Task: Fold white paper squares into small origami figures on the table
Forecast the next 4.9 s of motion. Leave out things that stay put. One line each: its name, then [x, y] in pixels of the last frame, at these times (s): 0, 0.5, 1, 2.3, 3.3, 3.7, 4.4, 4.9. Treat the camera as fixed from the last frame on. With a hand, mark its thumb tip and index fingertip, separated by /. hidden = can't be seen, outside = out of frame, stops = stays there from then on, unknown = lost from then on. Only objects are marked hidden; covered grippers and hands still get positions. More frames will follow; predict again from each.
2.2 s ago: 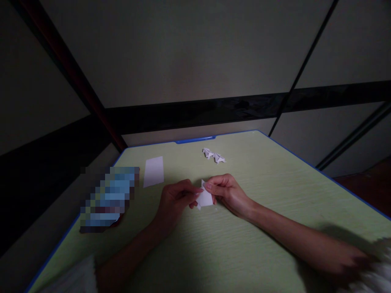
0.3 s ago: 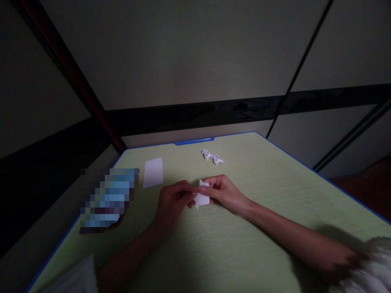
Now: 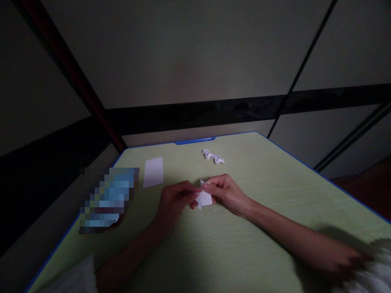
left hand: [198, 195]/[201, 193] [201, 189]/[197, 196] [201, 190]/[200, 201] [204, 192]/[200, 207] [205, 195]/[199, 209] [206, 196]/[201, 212] [201, 187]/[200, 194] [200, 186]/[197, 196]
right hand: [202, 185]/[207, 199] [201, 185]/[209, 199] [202, 185]/[208, 198] [204, 185]/[209, 199] [203, 182]/[212, 195] [208, 182]/[213, 192] [203, 191]/[204, 183] [200, 193]/[207, 184]

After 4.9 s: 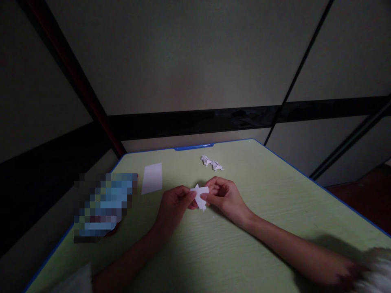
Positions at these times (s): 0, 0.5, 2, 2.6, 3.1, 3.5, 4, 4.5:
left hand: [198, 193]/[196, 202] [195, 192]/[198, 198] [194, 189]/[195, 201] [196, 190]/[197, 200] [197, 193]/[198, 201] [195, 192]/[198, 203] [191, 187]/[193, 197] [196, 192]/[198, 199]
right hand: [198, 200]/[206, 191] [202, 195]/[199, 194] [203, 197]/[201, 201] [202, 196]/[203, 197] stops

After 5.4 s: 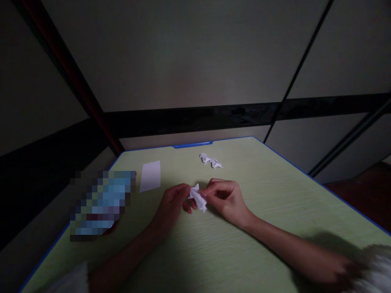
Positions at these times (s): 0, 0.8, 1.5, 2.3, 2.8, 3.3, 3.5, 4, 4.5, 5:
left hand: [193, 188]/[196, 198] [193, 188]/[195, 199] [195, 189]/[196, 200] [197, 191]/[200, 197] [195, 187]/[196, 196] [195, 189]/[195, 200] [195, 189]/[197, 199] [198, 192]/[197, 203] [198, 192]/[197, 202] [200, 195]/[197, 204]
right hand: [202, 195]/[199, 199] [202, 195]/[199, 201] [202, 195]/[198, 203] [200, 192]/[200, 198] [204, 194]/[199, 201] [205, 199]/[196, 202] [201, 196]/[196, 198] [195, 198]/[199, 204] [195, 197]/[198, 204] [195, 204]/[202, 209]

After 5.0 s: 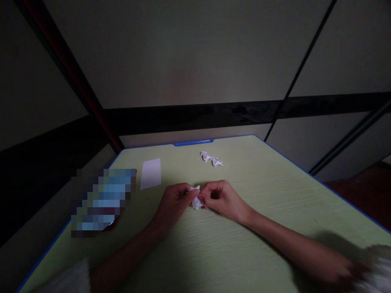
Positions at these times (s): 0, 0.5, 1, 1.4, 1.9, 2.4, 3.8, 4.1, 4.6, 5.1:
partly folded white origami paper: [195, 199] [193, 197] [195, 200] [195, 202] [200, 200] [200, 189] [199, 195] [201, 199] stops
left hand: [200, 193]/[198, 201] [197, 190]/[193, 199] [202, 195]/[196, 199] [198, 190]/[195, 199] [196, 187]/[195, 193] [198, 192]/[197, 203] [196, 195]/[192, 208] [197, 196]/[192, 209] [196, 197]/[193, 205] [194, 195]/[195, 204]
right hand: [196, 201]/[203, 207] [195, 197]/[202, 207] [197, 198]/[207, 208] [198, 199]/[206, 208] [199, 194]/[209, 205] [200, 186]/[205, 199] [204, 195]/[208, 204] [203, 191]/[205, 200] [203, 192]/[204, 199] [201, 195]/[202, 202]

